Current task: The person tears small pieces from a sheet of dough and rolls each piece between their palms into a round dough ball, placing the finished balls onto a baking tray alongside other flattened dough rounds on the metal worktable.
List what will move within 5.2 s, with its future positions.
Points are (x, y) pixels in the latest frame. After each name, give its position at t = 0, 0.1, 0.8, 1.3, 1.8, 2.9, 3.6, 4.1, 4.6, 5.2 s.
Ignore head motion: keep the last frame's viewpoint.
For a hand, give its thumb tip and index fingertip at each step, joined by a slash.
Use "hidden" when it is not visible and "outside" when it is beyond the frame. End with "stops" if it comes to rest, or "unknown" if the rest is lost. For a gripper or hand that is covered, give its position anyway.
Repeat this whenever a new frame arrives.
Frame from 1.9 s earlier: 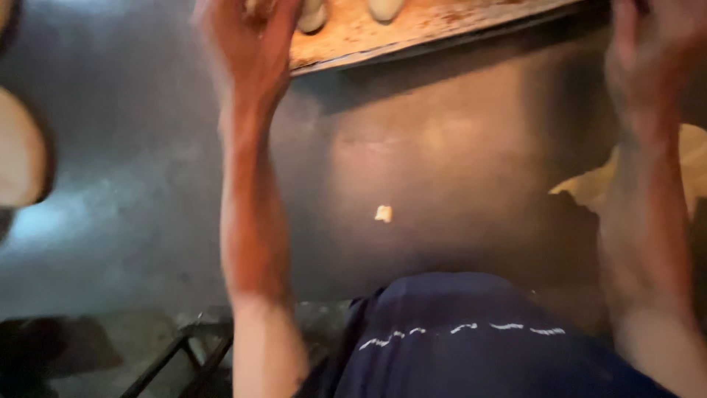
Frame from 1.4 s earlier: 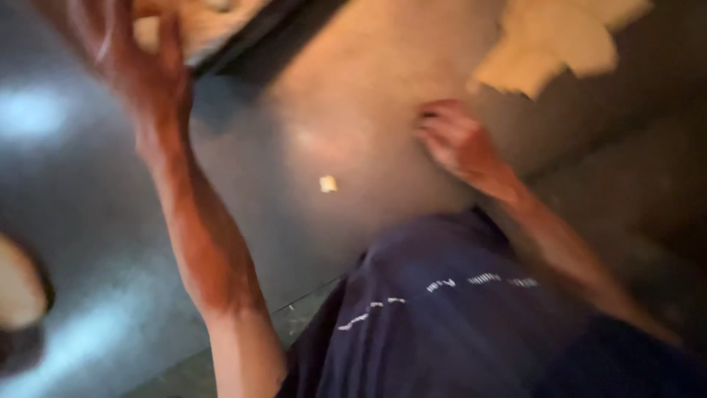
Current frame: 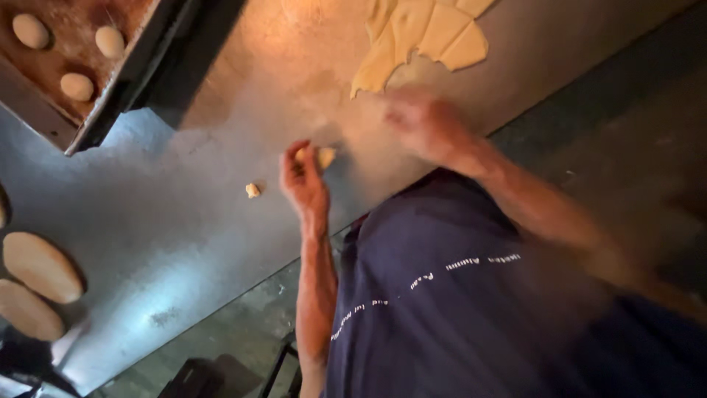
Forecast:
small dough ball: (318, 158) (315, 161) (297, 175) (287, 183) hidden hidden hidden hidden hidden (279, 231)
small dough ball: hidden hidden (388, 150) (342, 175) (305, 195) hidden hidden hidden hidden (332, 169)
left hand: (310, 150)/(308, 144) (299, 162)/(300, 158) (334, 187)/(329, 185) (253, 183)/(252, 174) (252, 134)/(254, 131) (281, 199)/(275, 190) (255, 165)/(241, 156) (265, 187)/(257, 179) (272, 172)/(232, 162) (274, 234)/(266, 231)
right hand: (383, 118)/(383, 108) (448, 68)/(454, 43) (398, 141)/(395, 131) (279, 172)/(273, 165) (315, 188)/(312, 182) (338, 143)/(332, 135) (306, 101)/(307, 97) (320, 132)/(322, 128) (293, 139)/(283, 115) (345, 161)/(341, 142)

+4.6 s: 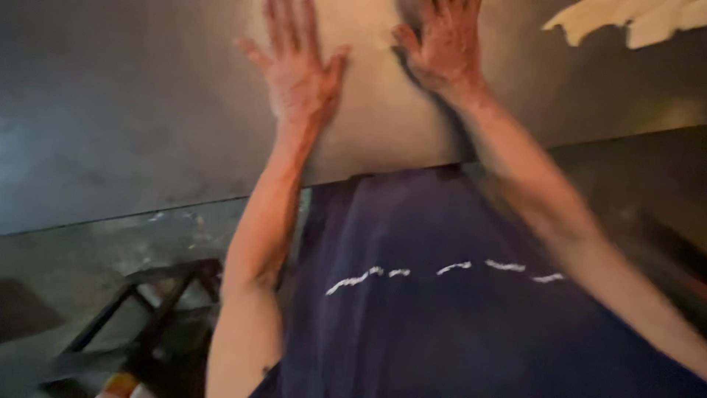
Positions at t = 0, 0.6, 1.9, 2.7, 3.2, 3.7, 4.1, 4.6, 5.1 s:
scored dough sheet: (630, 17) (630, 17) (630, 17) (630, 17) outside outside stops
small dough ball: hidden (313, 128) hidden hidden outside stops
small dough ball: hidden (474, 85) outside stops
small dough ball: hidden hidden hidden hidden (588, 5) (319, 30) hidden hidden hidden
left hand: (346, 51)/(306, 2) (316, 129)/(305, 120) (349, 72)/(323, 27) (530, 43)/(543, 0) (591, 23)/(589, 7) (328, 21)/(315, 12) (355, 100)/(344, 93) (365, 105)/(359, 94) (364, 83)/(365, 55)
right hand: (396, 27)/outside (476, 85)/(483, 63) outside (600, 92)/(608, 73) outside unknown

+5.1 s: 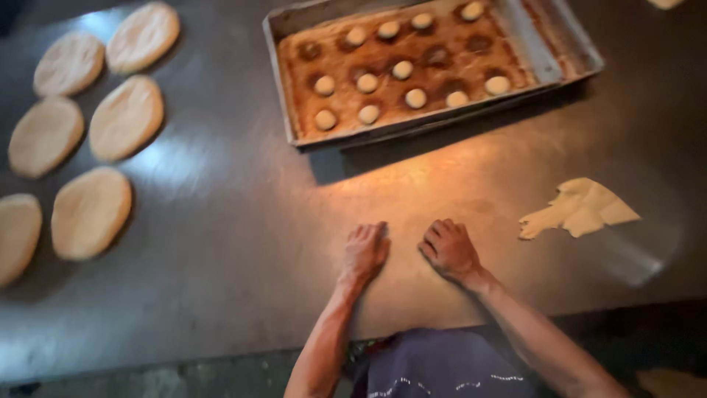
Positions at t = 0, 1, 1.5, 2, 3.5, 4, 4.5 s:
scored dough sheet: (582, 208) (582, 208) (582, 208) (582, 208) (582, 208) (582, 208) (577, 231)
left hand: (383, 252)/(382, 236) (371, 272)/(368, 256) (378, 280)/(374, 268) (391, 270)/(363, 245) (401, 154)/(383, 135) (392, 299)/(385, 270) (401, 254)/(399, 233)
right hand: (428, 255)/(435, 249) (428, 260)/(433, 255) (436, 269)/(442, 263) unknown

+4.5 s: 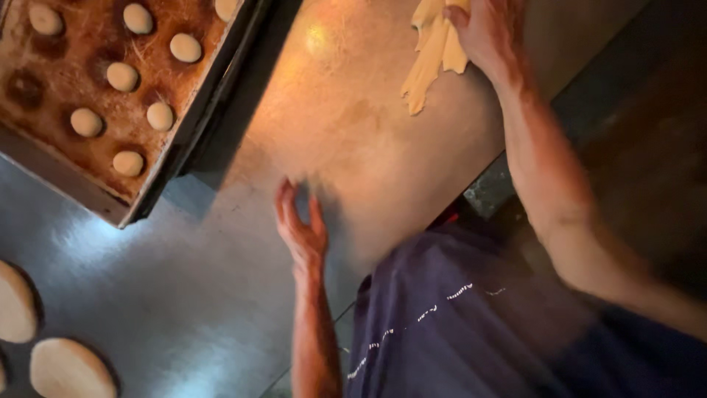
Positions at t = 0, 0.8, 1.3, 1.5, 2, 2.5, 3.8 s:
scored dough sheet: (440, 39) (407, 68) outside (355, 110) (337, 225) (326, 218) hidden
ragged dough strip: hidden hidden (311, 228) (327, 219) (309, 215) stops
left hand: (314, 193)/(296, 179) (420, 110)/(413, 81) (322, 228)/(313, 232) (334, 237)/(319, 225) (312, 172)/(308, 164) (333, 176)/(336, 156) (309, 257)/(305, 255)
right hand: (457, 10)/outside (421, 70)/(419, 30) outside (407, 82)/(388, 48) (377, 207)/(356, 193) (344, 180)/(341, 152) (396, 178)/(396, 171)

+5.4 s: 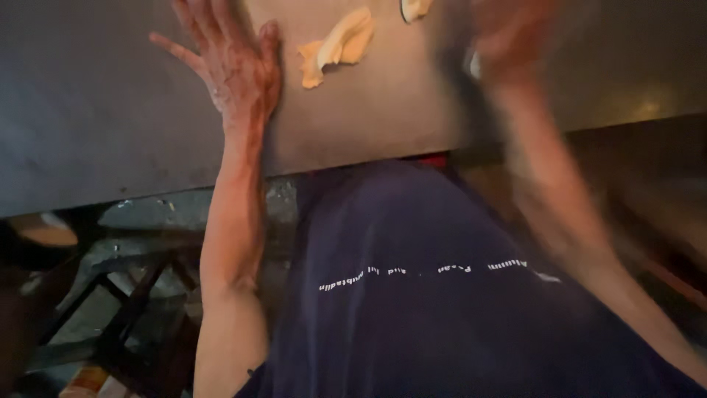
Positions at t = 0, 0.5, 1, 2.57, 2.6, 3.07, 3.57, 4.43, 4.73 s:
ragged dough strip: (337, 46) (337, 46) (337, 46) (337, 46) (337, 46) (337, 46) (337, 46) (396, 27) (217, 8)
pointed dough piece: (414, 9) (414, 9) (414, 9) (414, 9) (414, 9) (414, 9) outside outside outside
small dough ball: hidden (476, 46) (482, 8) hidden hidden hidden hidden hidden hidden
small dough ball: hidden (209, 119) (192, 130) hidden hidden hidden hidden hidden hidden
left hand: (273, 21)/outside (176, 49)/(128, 38) (154, 85)/(127, 74) outside unknown

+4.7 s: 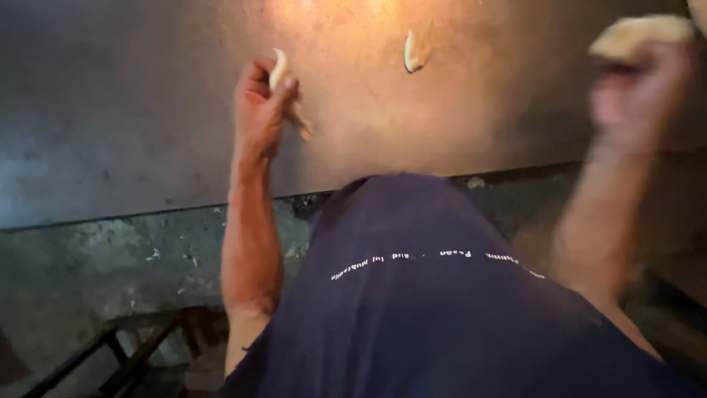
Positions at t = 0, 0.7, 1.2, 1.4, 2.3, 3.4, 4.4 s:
ragged dough strip: (283, 83) (303, 112) (315, 129) hidden hidden hidden hidden
pointed dough piece: (416, 50) (416, 50) (458, 85) (451, 91) (421, 221) (410, 50) (410, 50)
torn dough piece: (641, 35) (445, 108) hidden hidden hidden hidden hidden
left hand: (297, 78)/(287, 76) (333, 120)/(330, 112) (316, 107)/(310, 119) (358, 88)/(353, 100) (352, 94)/(339, 85) (305, 120)/(309, 102) (324, 117)/(319, 101)
right hand: (644, 32)/(633, 41) (419, 50)/(429, 11) (456, 75)/(465, 62) (472, 97)/(452, 87) (448, 213)/(432, 213) (440, 90)/(450, 89) (415, 88)/(423, 82)

